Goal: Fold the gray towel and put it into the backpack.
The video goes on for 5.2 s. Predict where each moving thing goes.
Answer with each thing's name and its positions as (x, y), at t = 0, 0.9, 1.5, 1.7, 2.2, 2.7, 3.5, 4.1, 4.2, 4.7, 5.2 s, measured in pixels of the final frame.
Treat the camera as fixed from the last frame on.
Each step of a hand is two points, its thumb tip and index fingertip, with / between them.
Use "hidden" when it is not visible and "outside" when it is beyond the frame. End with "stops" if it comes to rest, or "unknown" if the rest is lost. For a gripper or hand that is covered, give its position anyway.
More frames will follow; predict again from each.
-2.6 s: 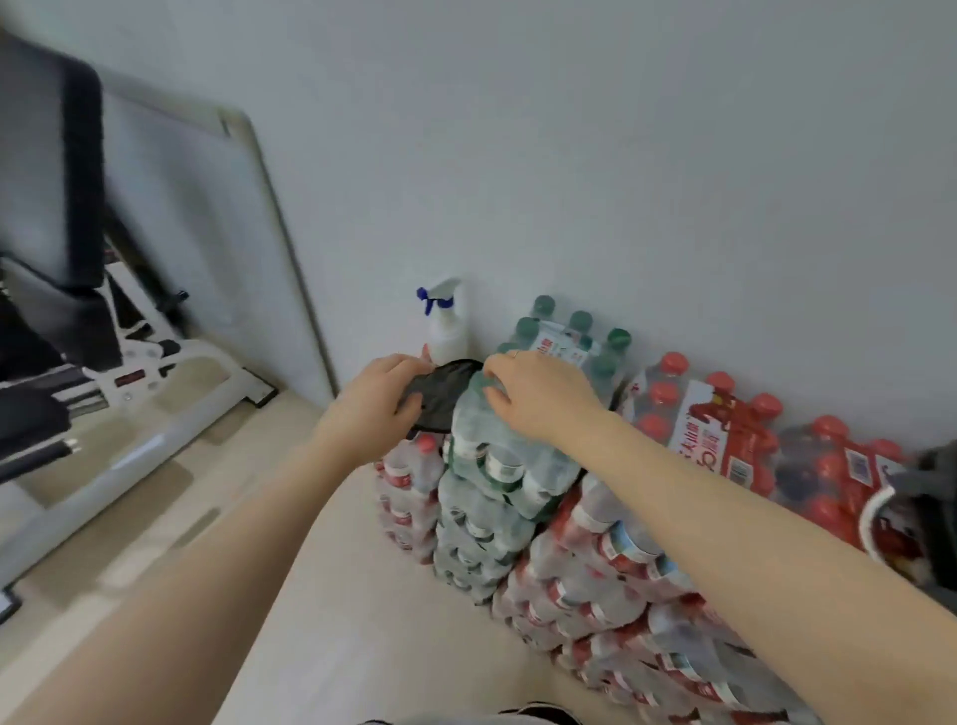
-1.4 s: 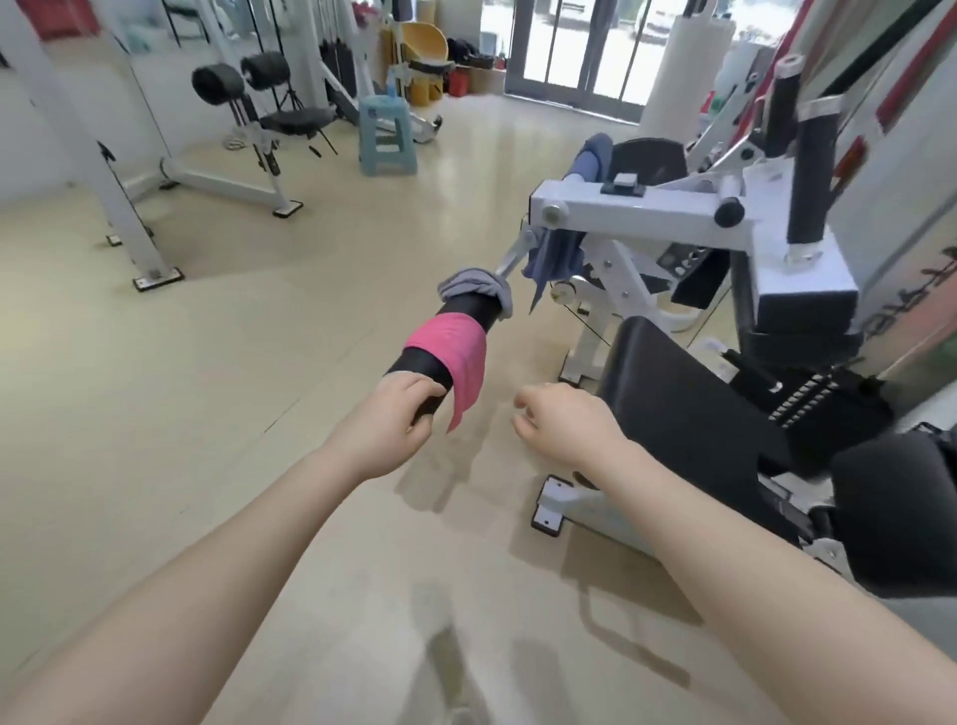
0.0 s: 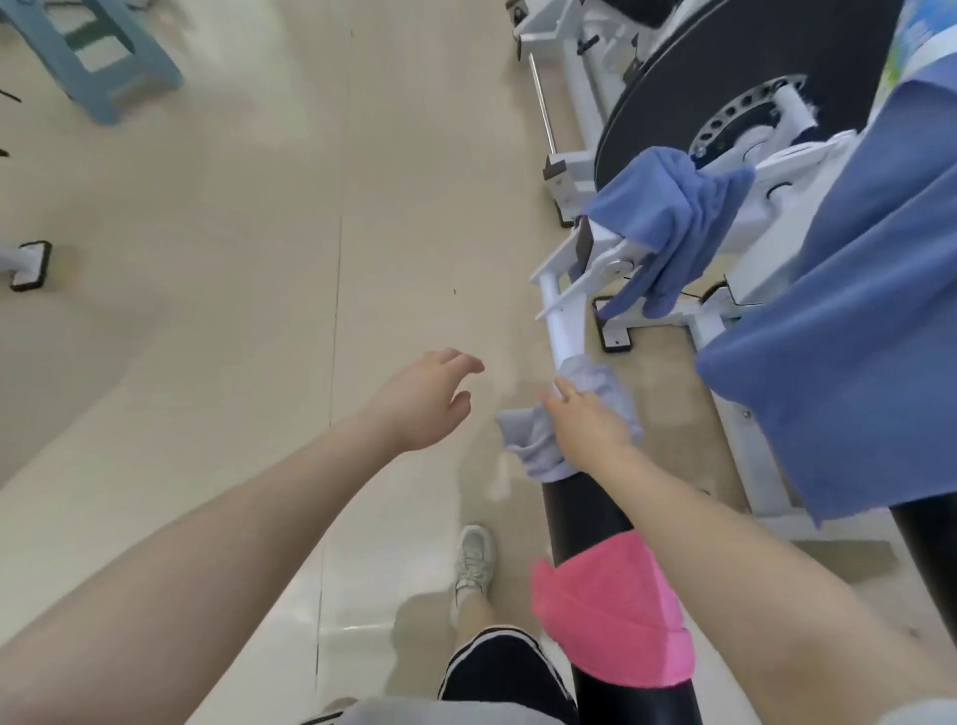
gray towel: (568, 416) (503, 562) hidden hidden hidden hidden hidden hidden hidden hidden hidden
left hand: (463, 382)/(480, 354) (559, 509)/(596, 464) outside unknown
right hand: (563, 416)/(545, 382) (582, 533)/(591, 507) outside unknown

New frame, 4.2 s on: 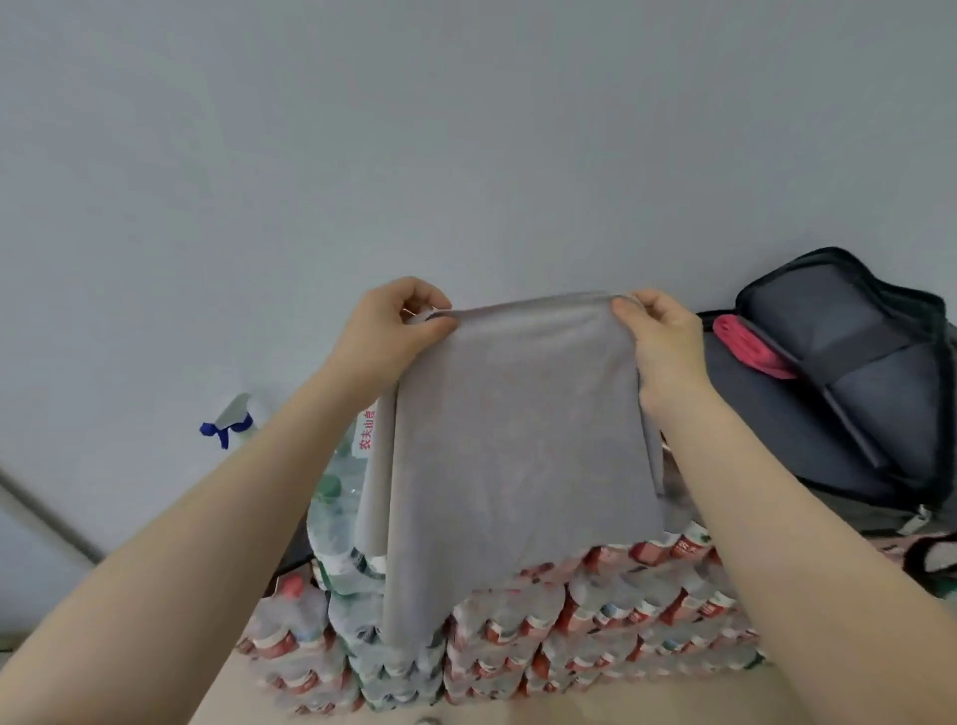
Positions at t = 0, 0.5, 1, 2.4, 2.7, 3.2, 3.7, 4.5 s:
gray towel: (516, 441) (487, 449) (485, 440) (447, 452) (478, 447) (482, 443) (458, 445) (386, 463)
left hand: (454, 316)/(453, 308) (392, 395)/(384, 384) (365, 383)/(359, 403) (363, 370)/(374, 363) (513, 396)/(511, 372) (548, 418)/(528, 375) (385, 386)/(388, 375) (318, 417)/(323, 419)
right hand: (612, 299)/(616, 304) (460, 358)/(451, 357) (371, 401)/(354, 387) (467, 368)/(461, 358) (606, 373)/(598, 365) (607, 378)/(618, 380) (457, 344)/(454, 341) (340, 402)/(346, 402)

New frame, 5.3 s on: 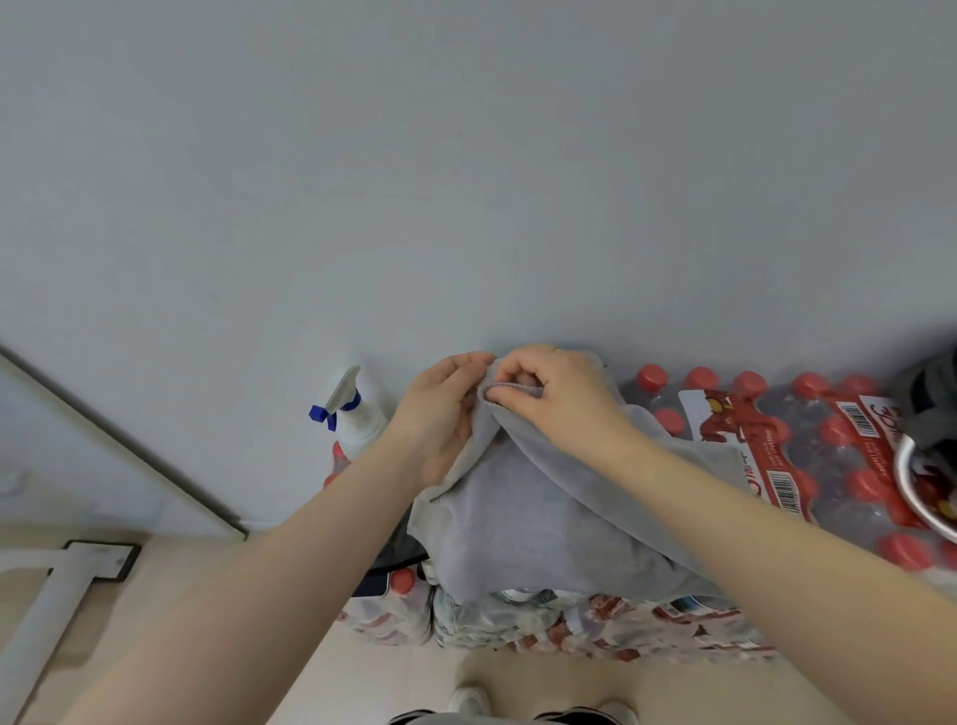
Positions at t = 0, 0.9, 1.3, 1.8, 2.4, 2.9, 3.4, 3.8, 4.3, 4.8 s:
gray towel: (538, 501) (555, 505) (607, 525) outside outside (730, 650) (661, 482) (651, 486) (665, 496) (662, 493)
left hand: (486, 369)/(503, 365) (511, 364)/(519, 396) (530, 375)/(549, 398) (571, 676)/outside outside (546, 488)/(573, 507) (533, 322)/(545, 338) (532, 348)/(513, 327) (504, 546)/(499, 523) (551, 574)/(515, 559)
right hand: (483, 389)/(494, 393) (515, 372)/(529, 385) (608, 402)/(617, 419) (931, 671)/(924, 659) outside outside/(952, 536) (805, 362)/(805, 363) (763, 378)/(779, 354) (836, 589)/(853, 527) (816, 583)/(793, 565)

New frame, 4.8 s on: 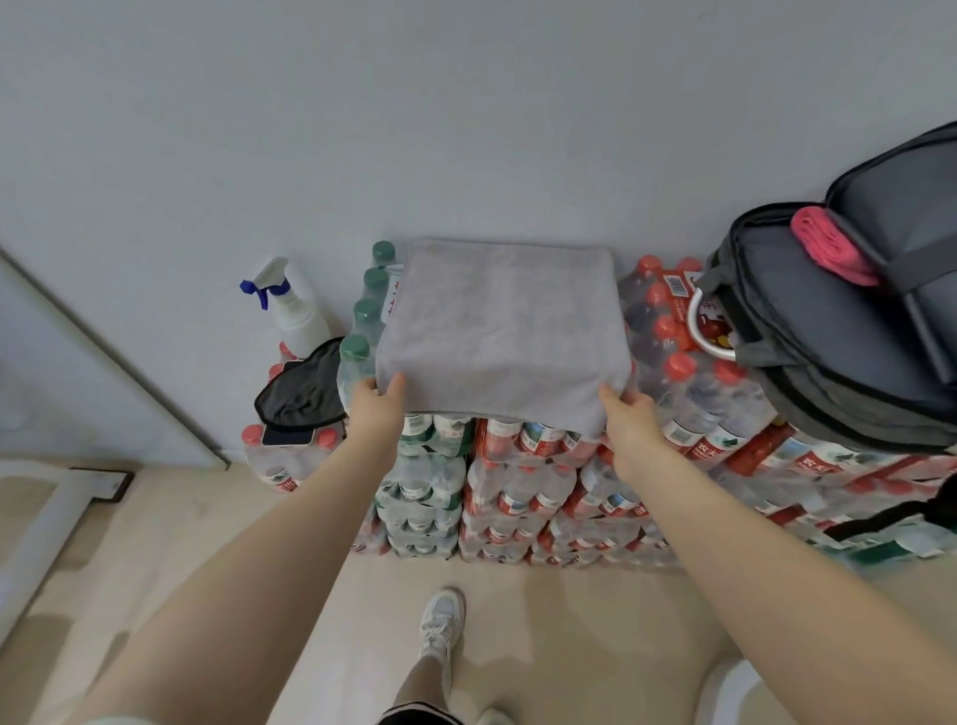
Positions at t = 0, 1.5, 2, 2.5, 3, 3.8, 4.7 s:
gray towel: (504, 332) (516, 328) (513, 319) (509, 315) (505, 310) (494, 308) (535, 303)
left hand: (399, 370)/(384, 374) (412, 347)/(413, 345) (423, 256)/(417, 274) (408, 249)/(409, 245) (493, 289)/(473, 249) (569, 309)/(552, 267) (554, 257)/(562, 235)
right hand: (600, 380)/(597, 380) (646, 317)/(645, 330) (604, 262)/(606, 276) (601, 253)/(617, 261) (520, 280)/(535, 252) (586, 295)/(594, 300) (559, 276)/(559, 272)

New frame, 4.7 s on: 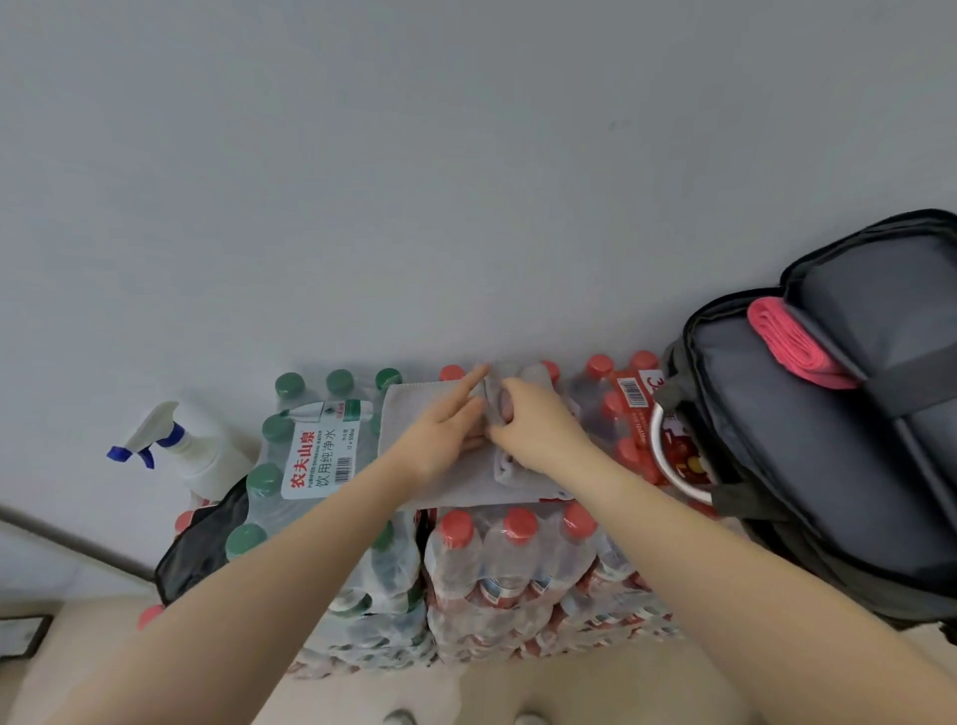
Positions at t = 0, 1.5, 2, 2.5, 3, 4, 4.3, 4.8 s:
gray towel: (471, 441) (465, 424) (518, 433) (521, 432) (494, 425) (651, 415) (737, 387) (826, 404)
dark gray backpack: (825, 411) (825, 411) (825, 411) (825, 411) (825, 411) (825, 411) (935, 442) (953, 456)
left hand: (483, 396)/(491, 363) (453, 386)/(454, 379) (532, 403)/(536, 401) (540, 491)/(536, 377) (478, 512)/(522, 416) (685, 385)/(704, 321) (761, 360)/(760, 310) (876, 375)/(875, 339)
right hand: (493, 420)/(492, 412) (478, 424)/(486, 378) (544, 429)/(527, 417) (536, 455)/(541, 389) (532, 470)/(524, 452) (723, 368)/(723, 356) (860, 426)/(942, 350) outside

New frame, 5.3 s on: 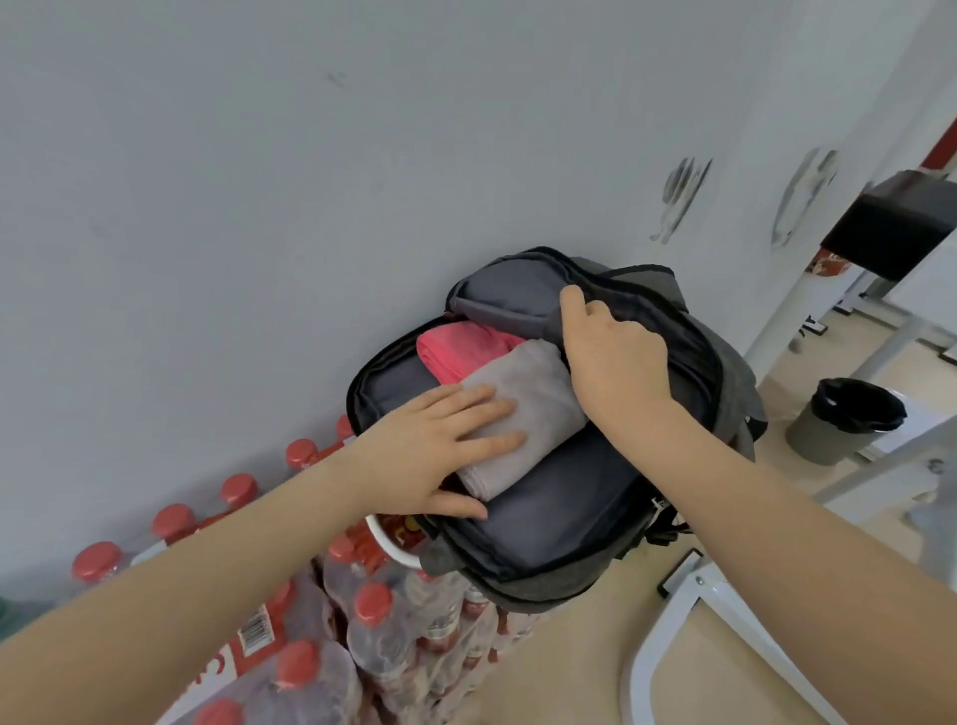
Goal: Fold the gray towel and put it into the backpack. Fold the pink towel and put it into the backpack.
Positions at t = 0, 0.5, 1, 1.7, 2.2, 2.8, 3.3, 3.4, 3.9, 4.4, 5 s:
gray towel: (520, 416) (552, 380) (498, 410) (490, 421) hidden hidden hidden hidden hidden hidden hidden
dark gray backpack: (561, 426) (554, 419) (553, 424) (520, 408) hidden hidden hidden hidden hidden hidden hidden
left hand: (494, 496)/(514, 427) (530, 423)/(564, 373) (481, 455)/(480, 406) (137, 554)/(135, 512) unknown
right hand: (612, 349)/(594, 306) (610, 321)/(592, 275) (541, 412)/(537, 371) (194, 513)/(196, 477) unknown

